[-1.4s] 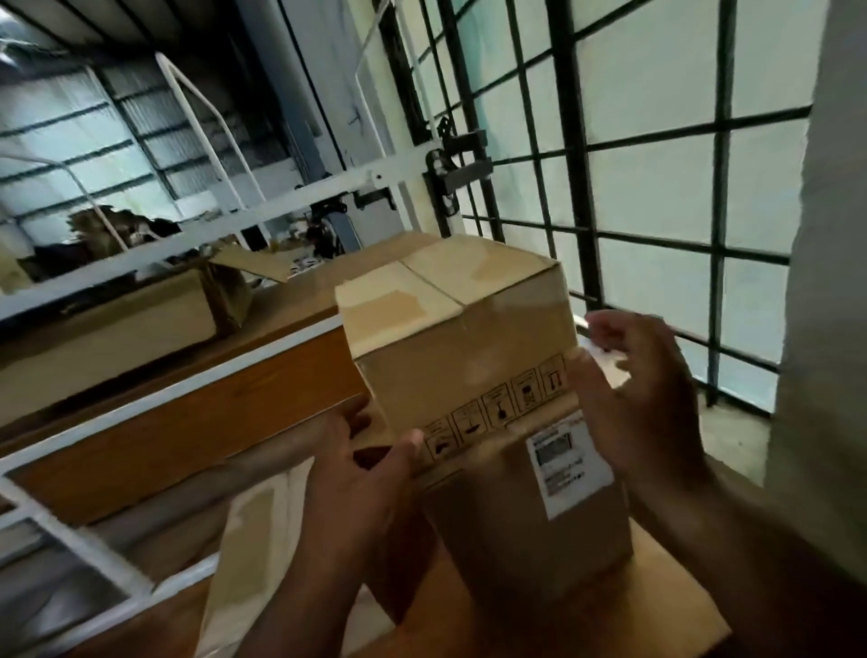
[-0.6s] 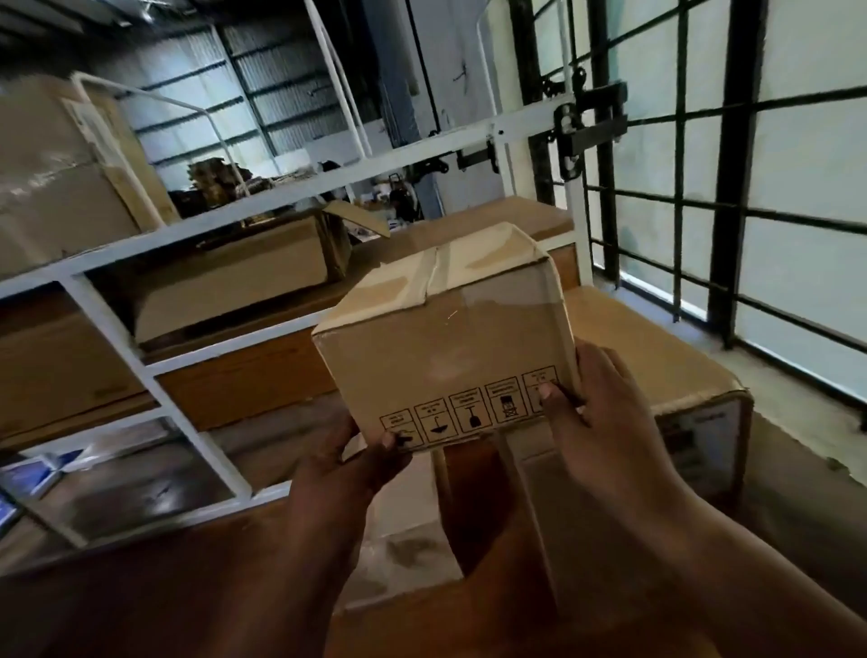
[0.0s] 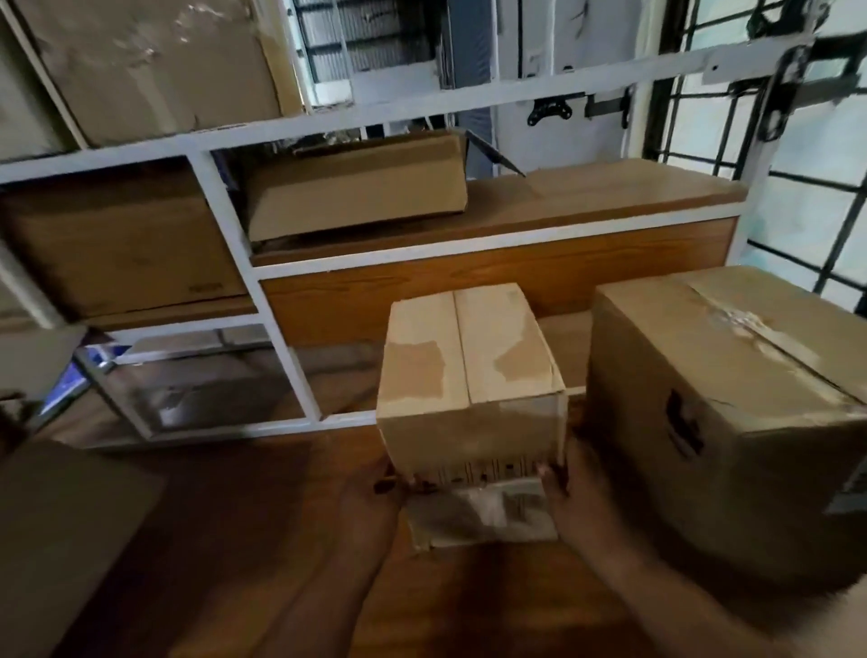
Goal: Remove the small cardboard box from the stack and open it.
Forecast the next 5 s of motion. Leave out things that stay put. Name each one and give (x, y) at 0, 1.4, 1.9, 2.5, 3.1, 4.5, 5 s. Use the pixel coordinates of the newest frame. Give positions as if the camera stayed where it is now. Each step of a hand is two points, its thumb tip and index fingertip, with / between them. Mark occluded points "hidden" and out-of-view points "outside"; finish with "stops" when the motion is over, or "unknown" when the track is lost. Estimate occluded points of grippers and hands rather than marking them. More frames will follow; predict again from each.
small cardboard box with handling symbols: (470, 387) (505, 386) stops
large cardboard box with white barcode label: (738, 421) (738, 421) (747, 401) (797, 367) (817, 207) (211, 642) (271, 594)
left hand: (407, 479)/(414, 461) (718, 628)/(650, 560) (743, 534)/(680, 494) (784, 540)/(708, 485) (641, 510)/(587, 421) outside outside
right hand: (543, 464)/(554, 431) outside outside outside outside outside/(344, 634) outside

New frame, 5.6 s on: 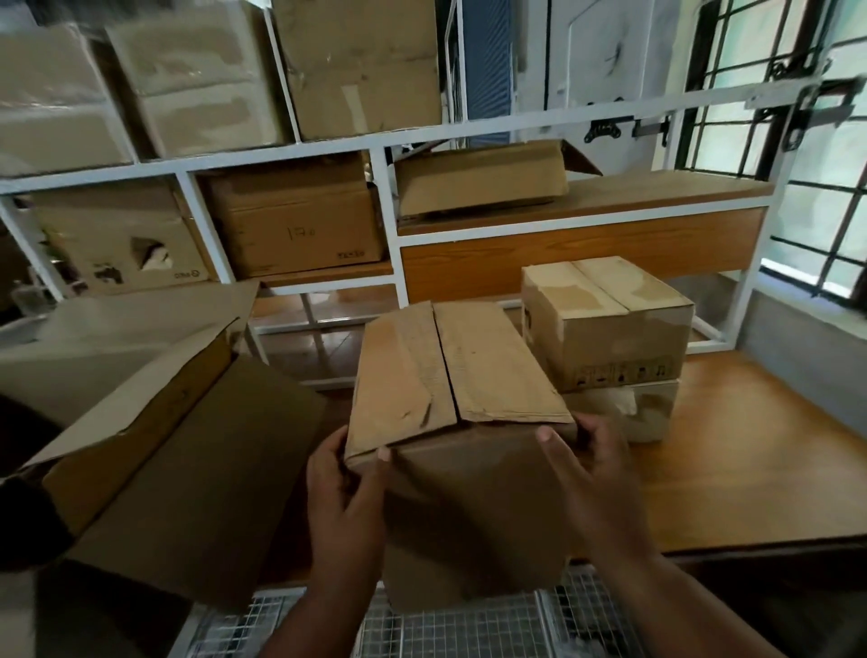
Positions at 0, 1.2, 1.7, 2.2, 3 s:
large cardboard box with white barcode label: (461, 454) (439, 437) (432, 447) (416, 420) (465, 426)
left hand: (376, 448)/(354, 423) (308, 453)/(328, 468) unknown
right hand: (541, 430)/(559, 415) (566, 388)/(551, 418) (544, 360)/(563, 354) (397, 439)/(410, 380) (497, 380)/(505, 333)

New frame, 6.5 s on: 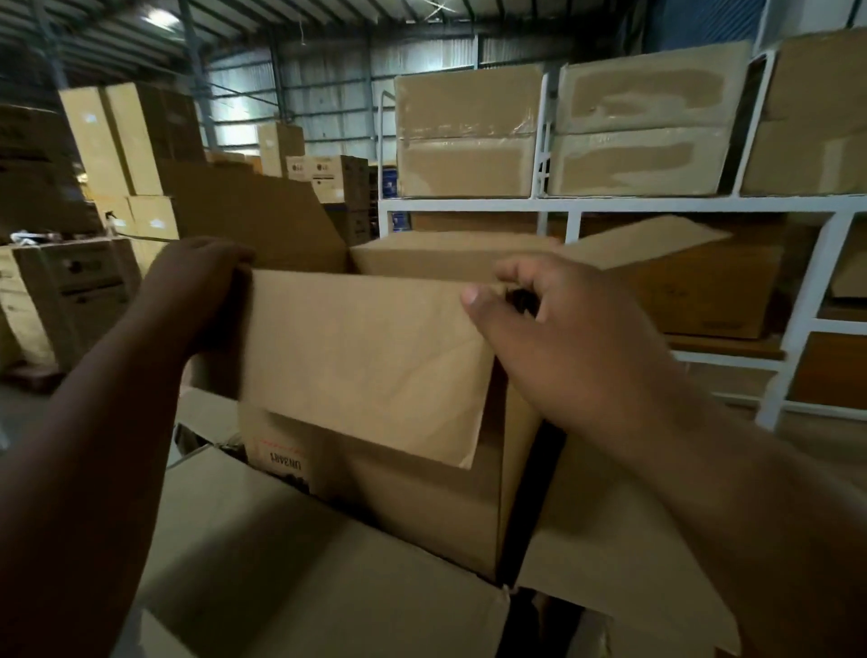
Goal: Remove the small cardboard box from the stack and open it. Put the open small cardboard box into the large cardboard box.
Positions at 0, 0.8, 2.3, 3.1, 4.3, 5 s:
large cardboard box with white barcode label: (386, 380) (462, 438) hidden hidden outside hidden
left hand: (251, 254)/(253, 261) (329, 408)/(344, 416) outside outside outside outside
right hand: (468, 282)/(479, 261) (556, 451)/(558, 461) outside outside outside outside

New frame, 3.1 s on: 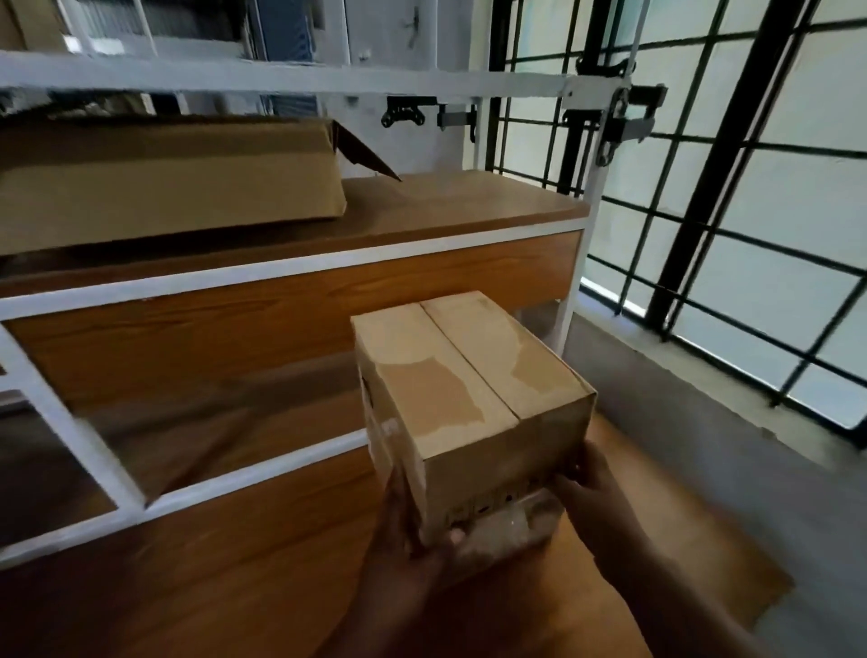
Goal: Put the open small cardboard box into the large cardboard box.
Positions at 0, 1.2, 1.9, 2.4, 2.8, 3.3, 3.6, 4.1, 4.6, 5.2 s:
small cardboard box with handling symbols: (467, 407) outside outside outside outside outside outside outside outside outside
left hand: (462, 527)/(397, 454) outside outside outside outside (276, 555)/(269, 506) (251, 496)/(241, 509) (215, 440)/(193, 444) (368, 557)/(341, 611) (524, 650)/(507, 600)
right hand: (548, 478)/(552, 441) (413, 538)/(430, 481) outside/(209, 626) outside outside outside outside outside/(415, 650) outside/(444, 583) (553, 628)/outside

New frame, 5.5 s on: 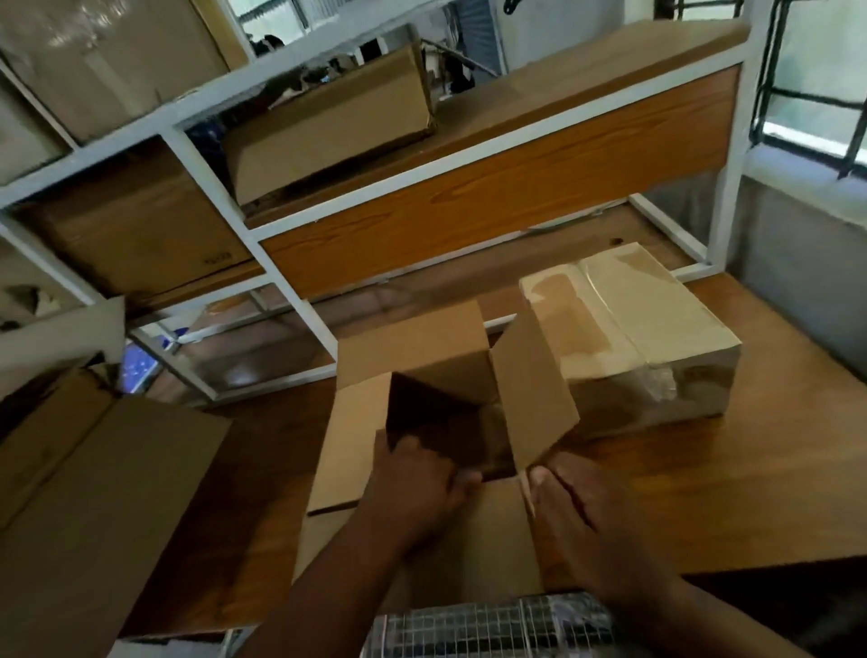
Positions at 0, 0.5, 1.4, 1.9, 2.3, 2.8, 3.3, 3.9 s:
small cardboard box with handling symbols: (433, 454) (398, 469) (353, 482) (35, 442) outside outside outside outside
left hand: (474, 467)/(444, 486) (287, 507)/(266, 497) (281, 474)/(290, 500) outside outside outside outside outside
right hand: (535, 465)/(541, 504) (477, 489)/(491, 525) (434, 504)/(428, 530) (150, 416)/(162, 462) outside outside outside outside

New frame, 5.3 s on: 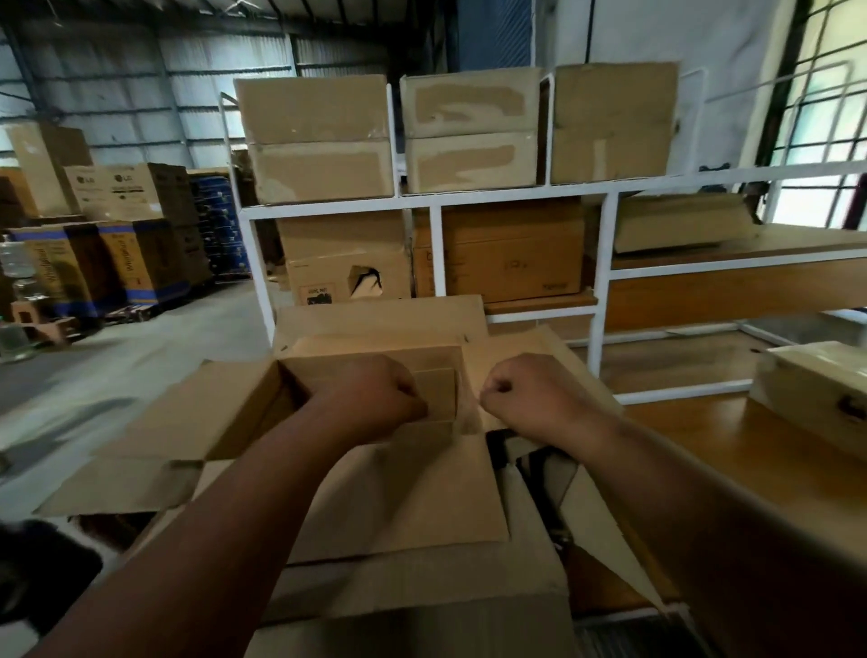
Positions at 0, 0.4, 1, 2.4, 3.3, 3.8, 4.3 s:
small taped PICO cardboard box: (820, 393) (820, 393) (820, 393) (799, 429) (737, 460) (701, 472) (737, 469)
left hand: (427, 405)/(421, 409) (706, 383)/(681, 396) outside (841, 411)/(803, 406) (811, 443)/(775, 449) (723, 480)/(722, 490) (770, 459)/(737, 435)
right hand: (477, 393)/(491, 414) (717, 380)/(724, 401) outside outside outside (855, 489)/(859, 454) outside

